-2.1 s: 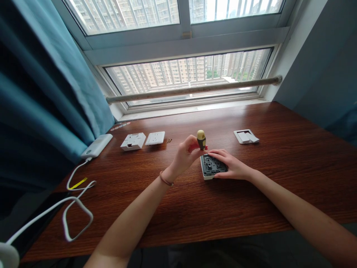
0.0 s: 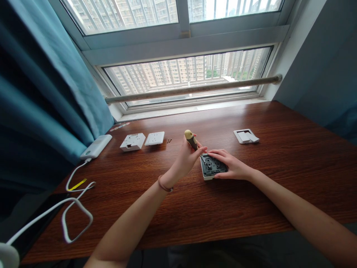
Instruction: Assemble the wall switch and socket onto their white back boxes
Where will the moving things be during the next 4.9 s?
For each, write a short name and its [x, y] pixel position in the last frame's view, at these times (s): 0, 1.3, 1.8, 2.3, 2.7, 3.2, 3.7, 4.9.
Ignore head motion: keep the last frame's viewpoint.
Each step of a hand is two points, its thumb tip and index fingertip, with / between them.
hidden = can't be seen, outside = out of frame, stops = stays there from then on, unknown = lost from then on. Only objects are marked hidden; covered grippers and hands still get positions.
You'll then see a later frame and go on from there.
left hand: [207, 147]/[199, 137] [203, 151]/[201, 141] [203, 148]/[202, 137] [203, 148]/[200, 135] [203, 149]/[197, 136] [203, 150]/[198, 139] [201, 151]/[201, 140] [202, 148]/[195, 145]

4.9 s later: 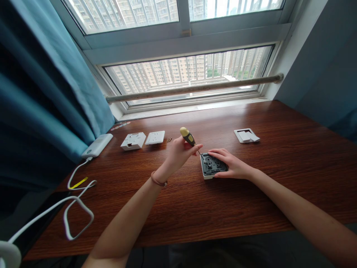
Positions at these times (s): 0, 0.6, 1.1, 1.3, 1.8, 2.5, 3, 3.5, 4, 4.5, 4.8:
yellow and black screwdriver: [190, 140] [196, 150] [203, 155] [197, 151] [195, 163] [196, 164] [183, 158] [181, 153] [200, 148] [234, 133] [231, 135]
small metal screw: hidden hidden hidden hidden hidden hidden [188, 141] [173, 141] hidden hidden hidden
left hand: [202, 147]/[195, 144] [206, 162]/[205, 160] [206, 162]/[202, 164] [205, 161]/[202, 159] [209, 170]/[203, 172] [209, 170]/[200, 172] [191, 153]/[187, 158] [189, 152]/[185, 155] [205, 159]/[203, 150] [220, 171]/[218, 153] [220, 171]/[218, 154]
right hand: [216, 177]/[208, 154] [216, 178]/[208, 153] [217, 178]/[208, 155] [214, 172]/[208, 152] [205, 161]/[206, 165] [207, 161]/[205, 161] [187, 137]/[189, 139] [171, 136]/[172, 136] [204, 139]/[194, 140] [233, 127]/[233, 126] [229, 131]/[228, 130]

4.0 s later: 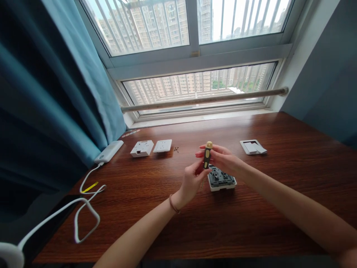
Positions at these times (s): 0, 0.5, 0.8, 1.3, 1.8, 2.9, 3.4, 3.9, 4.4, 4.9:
yellow and black screwdriver: [207, 159] [240, 146] [237, 147] [237, 148] [238, 150] [235, 153] [238, 149] stops
left hand: [211, 170]/[209, 160] [227, 183]/[224, 164] stops
right hand: [211, 150]/[201, 150] [239, 140]/[239, 138] [235, 143]/[234, 142] [234, 146]/[234, 145] [233, 156]/[234, 146] [238, 154]/[230, 142] [240, 143]/[235, 136] [240, 145]/[236, 137] stops

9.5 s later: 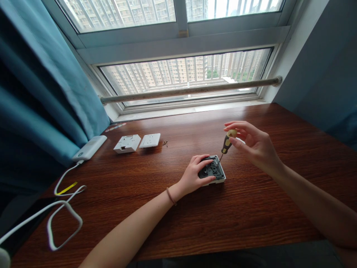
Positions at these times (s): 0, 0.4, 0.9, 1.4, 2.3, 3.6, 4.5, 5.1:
right hand: [230, 140]/[228, 130] [230, 143]/[228, 129] [231, 140]/[232, 122] [230, 141]/[231, 127] [224, 143]/[230, 124] [227, 143]/[227, 132] [227, 144]/[231, 126] [227, 142]/[232, 123]

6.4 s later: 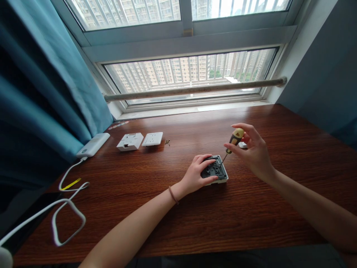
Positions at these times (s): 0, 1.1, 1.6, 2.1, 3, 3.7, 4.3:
yellow and black screwdriver: [234, 141] [234, 141] [232, 141] [234, 140] [242, 138] [236, 171] [234, 171]
left hand: [218, 179]/[218, 161] [218, 179]/[218, 161] [217, 178]/[218, 161] [218, 178]/[218, 162] [217, 179]/[218, 161] [221, 167]/[220, 167] [221, 165]/[222, 168]
right hand: [228, 145]/[234, 127] [229, 143]/[236, 123] [229, 143]/[234, 125] [230, 141]/[235, 124] [245, 133]/[247, 121] [224, 172]/[227, 161] [222, 173]/[224, 163]

